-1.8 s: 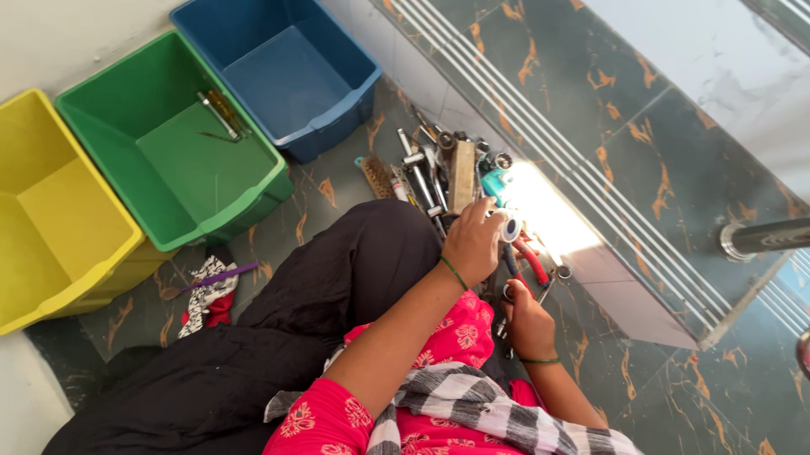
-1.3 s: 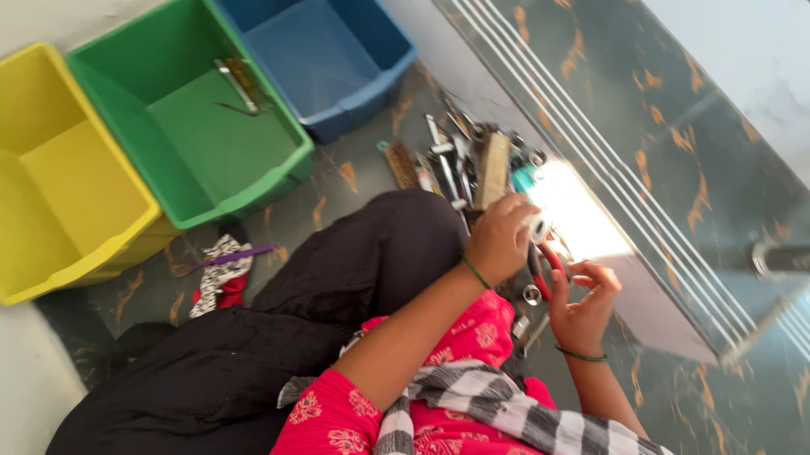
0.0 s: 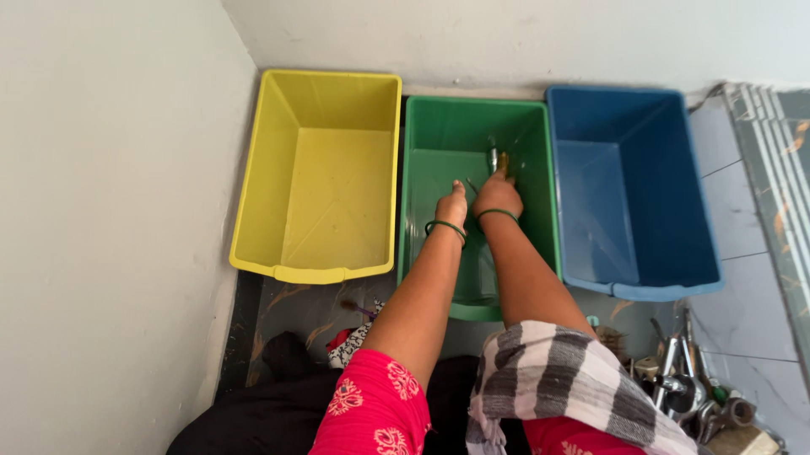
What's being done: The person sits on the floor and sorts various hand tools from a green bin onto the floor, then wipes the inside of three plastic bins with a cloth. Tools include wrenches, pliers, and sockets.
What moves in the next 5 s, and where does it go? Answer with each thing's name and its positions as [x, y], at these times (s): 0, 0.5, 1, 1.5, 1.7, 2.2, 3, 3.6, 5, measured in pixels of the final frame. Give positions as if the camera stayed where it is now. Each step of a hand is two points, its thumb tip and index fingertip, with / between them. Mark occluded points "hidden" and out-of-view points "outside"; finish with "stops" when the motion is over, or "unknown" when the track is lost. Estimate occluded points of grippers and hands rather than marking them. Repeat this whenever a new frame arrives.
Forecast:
purple-handled brush: [362, 310] [362, 310] [362, 310] [362, 310] [362, 310] [362, 310] [362, 310] [362, 310] [349, 336]
silver socket wrench and yellow screwdriver bunch: [497, 164] [474, 188] [474, 189] [526, 217] [601, 302] outside outside outside hidden
left hand: [457, 179]/[458, 195] [457, 183]/[470, 200] [457, 177]/[468, 189] [508, 222]/[518, 216] [585, 322]/[595, 309] outside outside outside [292, 236]/[292, 242]
right hand: [483, 194]/[503, 174] [467, 212]/[488, 208] [476, 208]/[480, 212] [526, 251]/[518, 246] [601, 347]/[595, 335] outside outside outside [403, 321]/[394, 300]

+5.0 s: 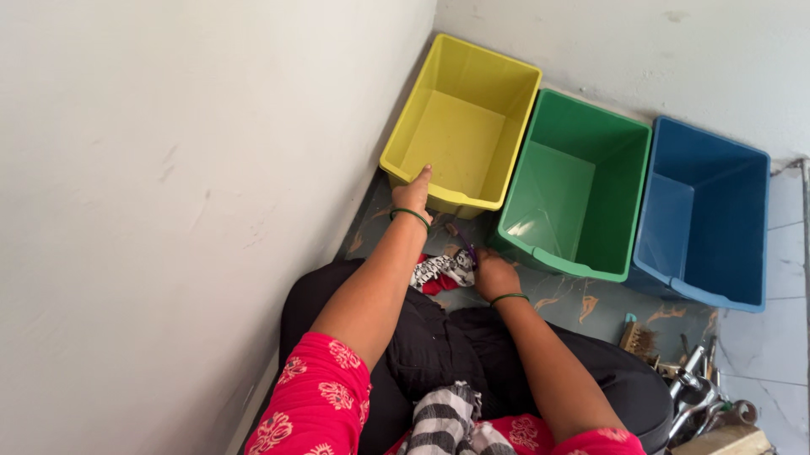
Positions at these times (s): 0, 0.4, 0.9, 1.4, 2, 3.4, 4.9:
yellow plastic bin: [461, 126] [449, 125] [467, 106] [569, 130] [605, 199] [659, 304] [565, 288]
black, white and red patterned cloth: [442, 270] [442, 270] [438, 276] [526, 281] [473, 159] [678, 222] [671, 226]
purple-handled brush: [464, 245] [498, 257] [518, 320] stops
left hand: [429, 166]/[415, 177] [418, 176]/[413, 173] [420, 190]/[416, 182] [432, 188]/[414, 156] [436, 222]/[443, 194] [491, 268]/[509, 246] [495, 292]/[447, 236]
right hand: [480, 268]/[476, 250] [508, 283]/[509, 270] [445, 297]/[437, 287] [569, 288]/[580, 269] [463, 174]/[474, 133] [685, 235]/[734, 211] [633, 288]/[664, 247]

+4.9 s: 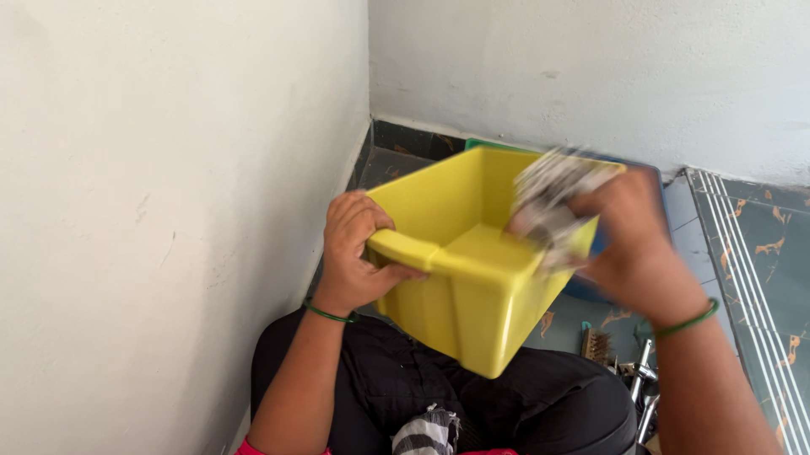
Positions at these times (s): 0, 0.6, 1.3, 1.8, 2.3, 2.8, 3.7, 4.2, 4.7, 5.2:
yellow plastic bin: [478, 253] [453, 221] [405, 171] [401, 185] [397, 197] [399, 181] stops
green plastic bin: [491, 144] [491, 144] [491, 144] [491, 144] [491, 144] [491, 144] [501, 194] [527, 194] [569, 237] [610, 245]
black, white and red patterned cloth: [554, 202] [479, 236] [499, 238] [470, 255] [461, 272] [431, 253] [481, 247] [492, 261] [587, 197] [546, 143]
left hand: [434, 272]/[389, 234] [397, 213]/[381, 227] [358, 202]/[343, 207] [401, 210]/[370, 197] [396, 231]/[377, 212] [379, 234]/[384, 220] [387, 254]/[381, 209] [464, 224]/[438, 203] [467, 273]/[474, 216] [470, 282]/[487, 225]
right hand: [541, 254]/[552, 218] [479, 263]/[493, 229] [490, 239]/[480, 228] [455, 240]/[450, 239] [445, 269]/[462, 272] [418, 275]/[442, 243] [479, 279]/[490, 249] [510, 290]/[506, 282] [568, 218]/[598, 199] [512, 193]/[527, 160]

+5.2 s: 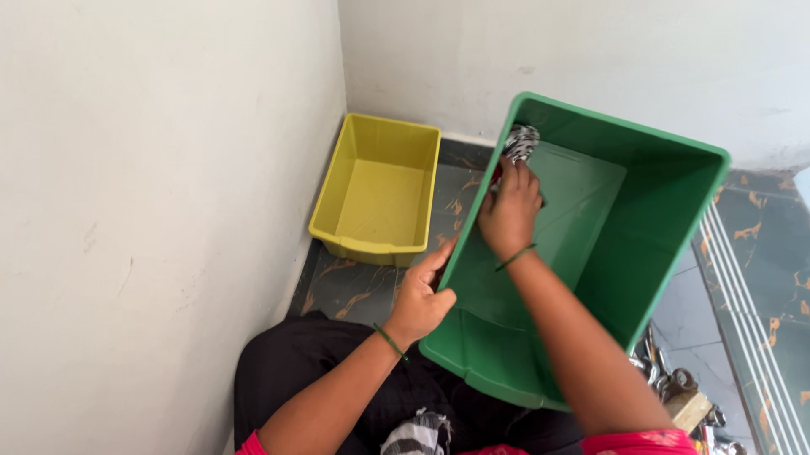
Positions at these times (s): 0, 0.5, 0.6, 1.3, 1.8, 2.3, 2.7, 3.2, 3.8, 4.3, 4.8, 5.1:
green plastic bin: [570, 250] [556, 228] [555, 222] [576, 224] [591, 219] [545, 206] [520, 230] [510, 223] [493, 195] [496, 190] [519, 204] [519, 204]
blue plastic bin: [595, 215] [595, 215] [595, 215] [595, 215] [595, 215] [595, 215] [595, 215] [595, 215] [595, 215] [595, 215] [595, 215] [639, 223]
black, white and red patterned cloth: [519, 147] [517, 273] [523, 200] [515, 239] [460, 252] [510, 380] [523, 364] [516, 326] [497, 290] [505, 297] [553, 300] [567, 298]
left hand: [450, 291]/[462, 233] [444, 284]/[449, 228] [445, 281]/[447, 225] [450, 282]/[458, 234] [456, 271]/[450, 231] [445, 259]/[431, 218] [450, 255]/[445, 216] [451, 241]/[444, 213] [466, 270]/[466, 248] [453, 265]/[456, 254] [507, 276]/[511, 251] [580, 270]/[560, 250]
right hand: [490, 197]/[502, 164] [532, 276]/[532, 276] [543, 216]/[544, 211] [529, 257]/[533, 249] [449, 295]/[447, 274] [510, 399]/[528, 370] [537, 348]/[538, 328] [539, 304]/[537, 295] [518, 273]/[516, 265] [512, 287]/[525, 256] [566, 294]/[582, 264] [584, 287]/[589, 282]

